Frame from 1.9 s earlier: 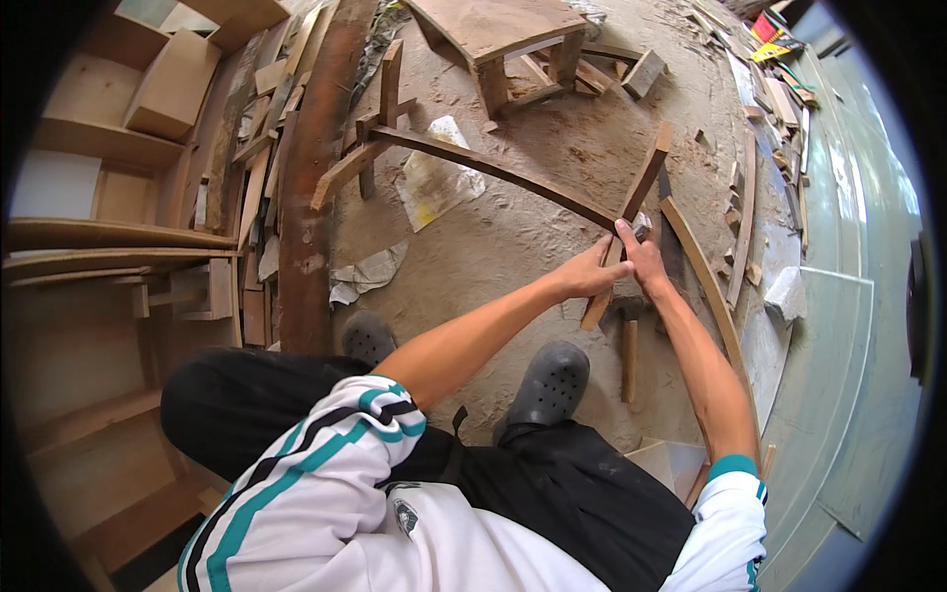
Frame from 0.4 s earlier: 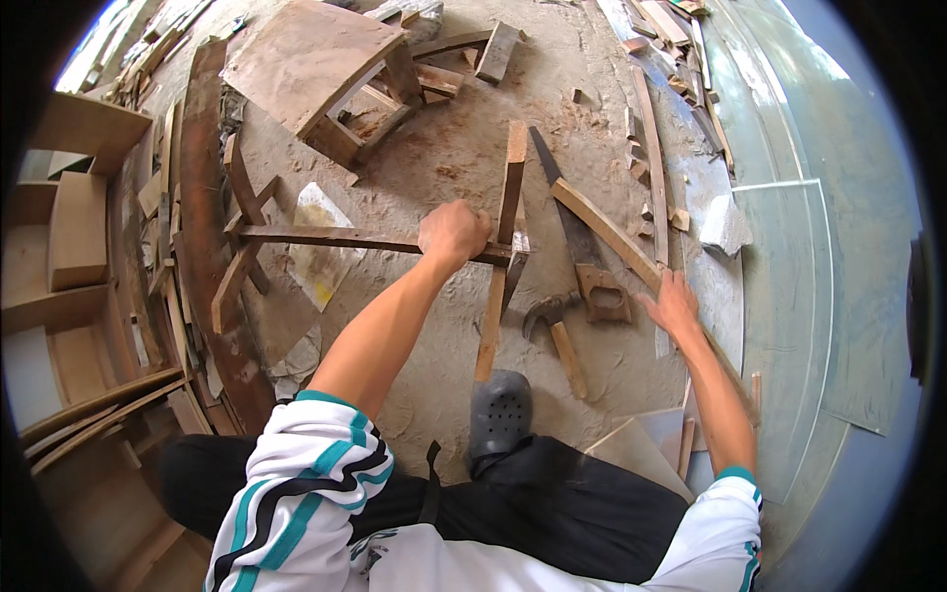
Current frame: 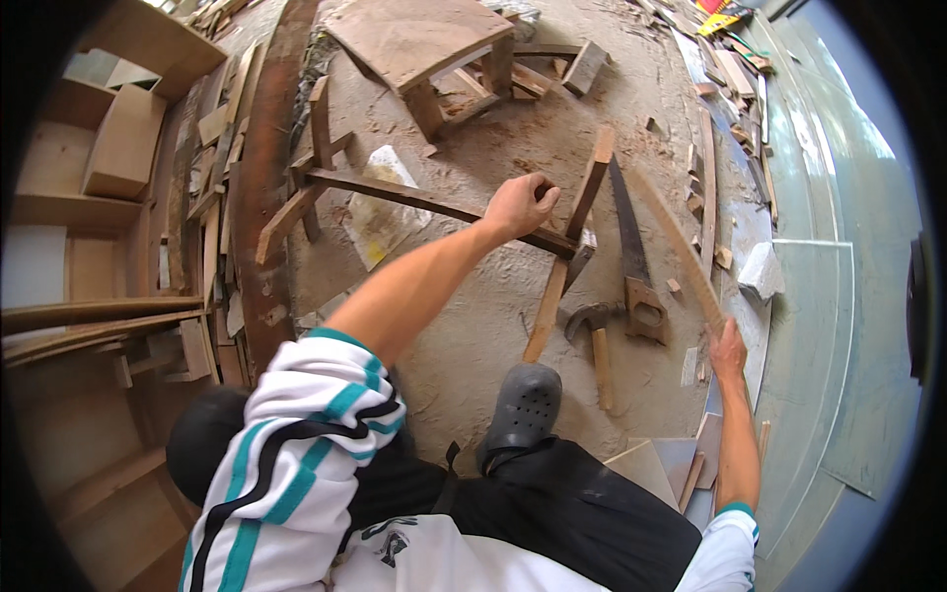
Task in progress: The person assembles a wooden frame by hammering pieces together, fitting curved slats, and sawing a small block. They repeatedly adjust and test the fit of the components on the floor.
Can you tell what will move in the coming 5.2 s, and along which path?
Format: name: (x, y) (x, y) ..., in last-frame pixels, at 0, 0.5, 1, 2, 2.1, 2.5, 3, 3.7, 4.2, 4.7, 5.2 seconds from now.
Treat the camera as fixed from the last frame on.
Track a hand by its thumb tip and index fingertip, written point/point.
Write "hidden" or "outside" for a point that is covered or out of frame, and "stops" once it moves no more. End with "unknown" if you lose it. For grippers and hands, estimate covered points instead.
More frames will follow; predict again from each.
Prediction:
long light wooden slat: (713, 315) (557, 171) (510, 147) (519, 146) (527, 150) (519, 148) (506, 143) (501, 139) (501, 139) (483, 141) (474, 146)
left hand: (557, 194)/(548, 193) (292, 108)/(295, 106) (310, 99)/(321, 109) (310, 104)/(307, 115) (312, 109)/(308, 119) (309, 107)/(309, 118) (310, 103)/(314, 113) (297, 97)/(314, 107) (304, 88)/(338, 95) (298, 93)/(312, 107) (299, 92)/(297, 98)
right hand: (707, 326)/(726, 317) (574, 185)/(598, 165) (498, 159)/(522, 129) (488, 155)/(500, 125) (488, 159)/(502, 129) (488, 157)/(503, 131) (488, 155)/(506, 127) (489, 154)/(507, 126) (488, 154)/(506, 127) (509, 167)/(512, 135) (496, 165)/(509, 135)

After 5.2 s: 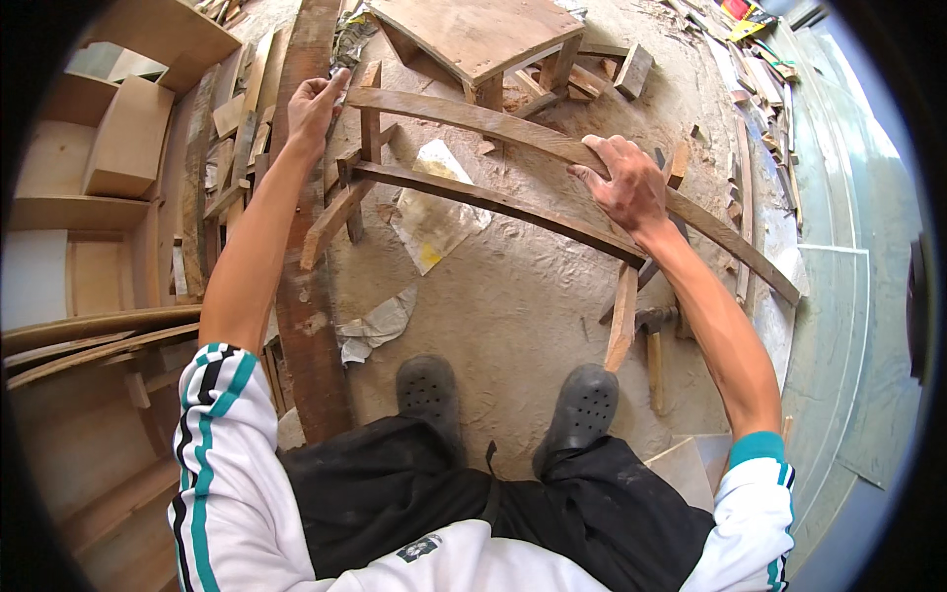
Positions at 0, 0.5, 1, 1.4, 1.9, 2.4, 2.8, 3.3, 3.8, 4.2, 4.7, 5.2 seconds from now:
long light wooden slat: (592, 157) (629, 157) (618, 156) (593, 154) (586, 149) (589, 149) (596, 154) stops
left hand: (345, 75)/(340, 82) (376, 91)/(369, 89) (381, 99)/(375, 99) (329, 88)/(345, 93) (347, 77)/(381, 86) (354, 68)/(390, 75) (353, 69)/(379, 83) (340, 73)/(364, 82) (346, 73)/(367, 84) (349, 75)/(367, 84) (349, 75)/(369, 83) (354, 73)/(384, 82)
right hand: (576, 170)/(589, 141) (626, 173)/(643, 150) (608, 165)/(624, 141) (590, 166)/(602, 141) (571, 157)/(585, 133) (577, 157)/(592, 134) (631, 186)/(672, 134) (678, 209)/(691, 181) (679, 209)/(687, 180) (682, 211)/(685, 181) (680, 213)/(686, 170) (687, 211)/(670, 162)

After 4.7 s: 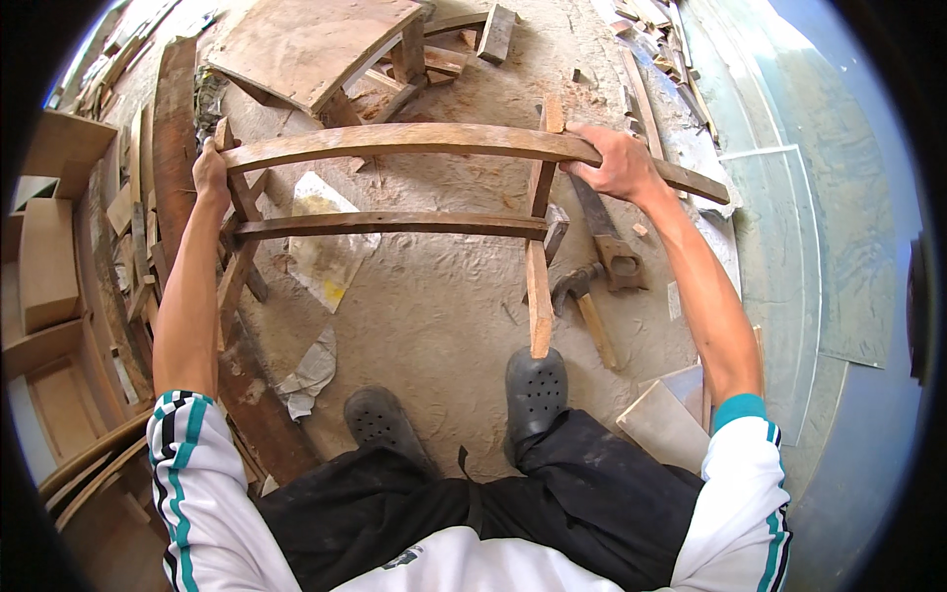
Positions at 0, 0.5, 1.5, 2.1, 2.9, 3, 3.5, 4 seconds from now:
long light wooden slat: (471, 139) (466, 138) (418, 139) (412, 137) (418, 134) (422, 135) (419, 132) (405, 135)
left hand: (210, 137)/(232, 138) (213, 134)/(244, 132) (198, 153)/(223, 169) (215, 146)/(227, 173) (221, 137)/(237, 157) (227, 132)/(242, 153) (229, 133)/(239, 150) (228, 136)/(232, 146)
right hand: (571, 166)/(566, 120) (578, 161)/(545, 117) (474, 158)/(513, 133) (543, 158)/(567, 123) (555, 156)/(566, 111) (552, 159)/(555, 108) (562, 153)/(549, 111) (547, 155)/(547, 109)

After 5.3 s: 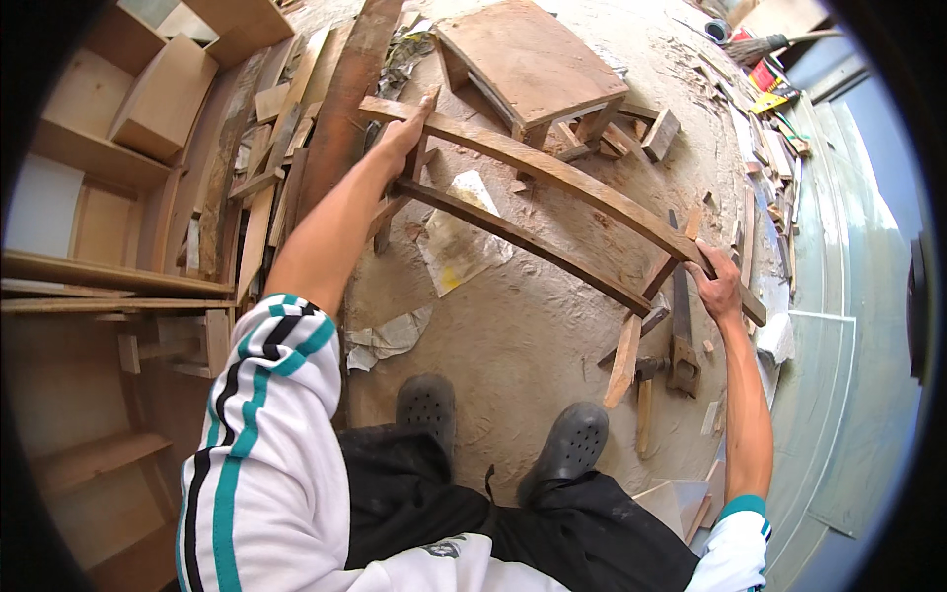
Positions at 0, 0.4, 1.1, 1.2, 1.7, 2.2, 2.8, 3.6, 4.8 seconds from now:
long light wooden slat: (580, 184) (576, 176) (566, 171) (566, 171) (577, 176) (583, 181) (585, 185) (582, 183) (606, 194)
left hand: (428, 98)/(420, 126) (339, 102)/(348, 107) (365, 97)/(377, 103) (363, 99)/(370, 102) (424, 96)/(403, 88) (439, 98)/(418, 107) (424, 99)/(406, 100) (499, 140)/(482, 108) (584, 181)/(554, 120)
right hand: (689, 263)/(699, 241) (694, 262)/(702, 241) (698, 263)/(703, 241) (695, 260)/(700, 238) (694, 262)/(702, 241) (691, 261)/(700, 240) (684, 261)/(684, 223) (691, 261)/(685, 223) (678, 254)/(676, 218)

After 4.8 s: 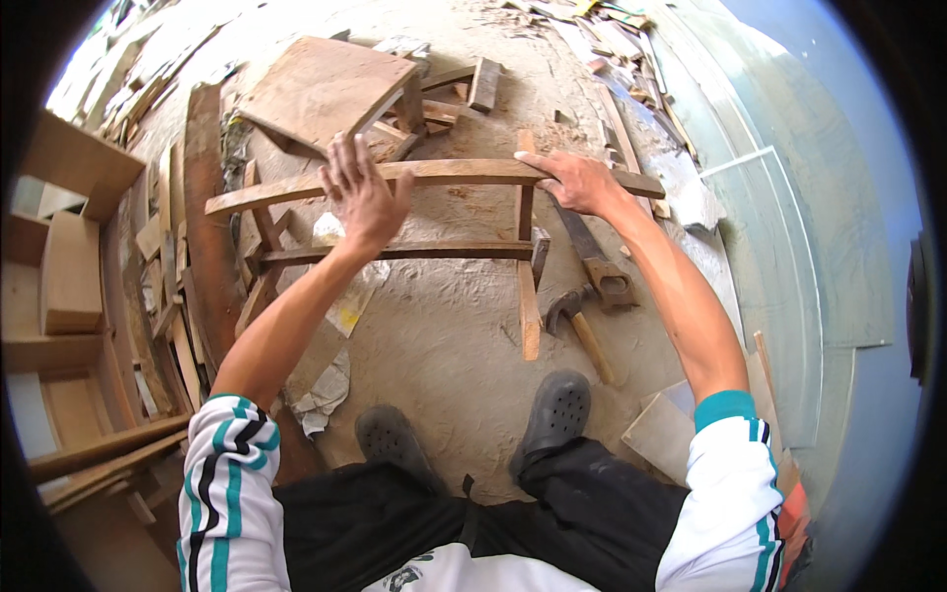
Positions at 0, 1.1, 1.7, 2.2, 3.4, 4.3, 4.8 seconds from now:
long light wooden slat: (436, 172) (452, 171) (455, 172) (455, 173) (445, 173) (422, 254) (417, 337)
left hand: (410, 172)/(355, 136) (527, 182)/(534, 141) (524, 181)/(531, 141) (526, 181)/(531, 141) (525, 182)/(532, 143) (542, 228)/(510, 229) (527, 278)/(486, 289)
right hand: (540, 186)/(519, 154) (602, 189)/(605, 166) (593, 187)/(600, 162) (592, 188)/(597, 161) (595, 187)/(603, 166) (600, 215)/(604, 212) (529, 272)/(538, 255)

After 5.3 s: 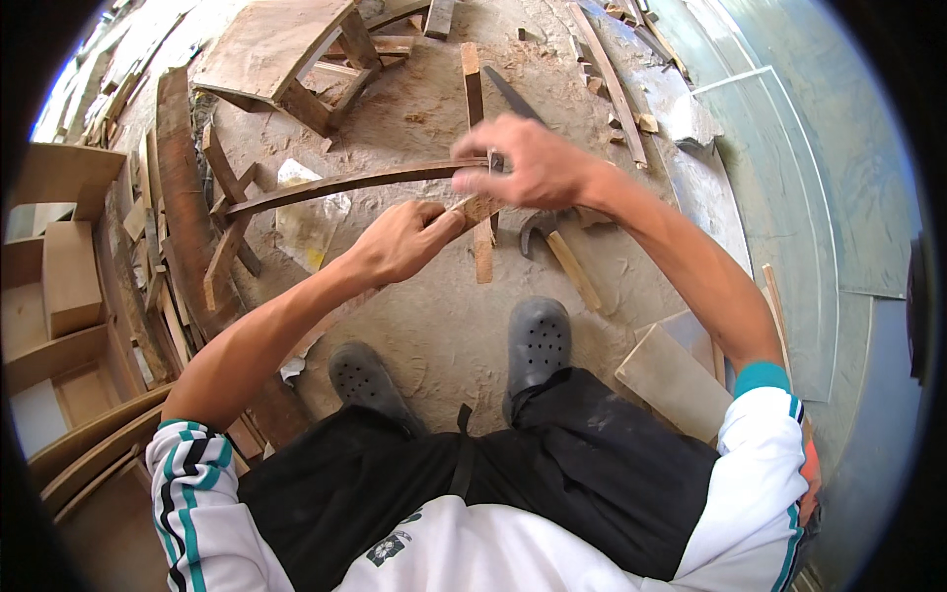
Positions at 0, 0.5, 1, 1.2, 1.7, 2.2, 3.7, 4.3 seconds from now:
long light wooden slat: (370, 278) (390, 263) (377, 240) (368, 225) (353, 215) (360, 214) (298, 219) (159, 247)
hand saw with wooden handle: (536, 127) (556, 153) (638, 115) (548, 160) (476, 177) (459, 165) (588, 73) (528, 89)
left hand: (458, 217)/(434, 241) (444, 196)/(437, 226) (428, 159)/(426, 188) (415, 145)/(417, 174) (394, 130)/(389, 167) (397, 128)/(389, 164) (344, 114)/(336, 152) (180, 179)/(174, 192)
right hand: (474, 177)/(482, 161) (577, 226)/(591, 210) (657, 205)/(646, 215) (628, 246)/(620, 261) (569, 264)/(579, 279) (548, 240)/(567, 256) (588, 179)/(600, 181) (485, 153)/(519, 144)

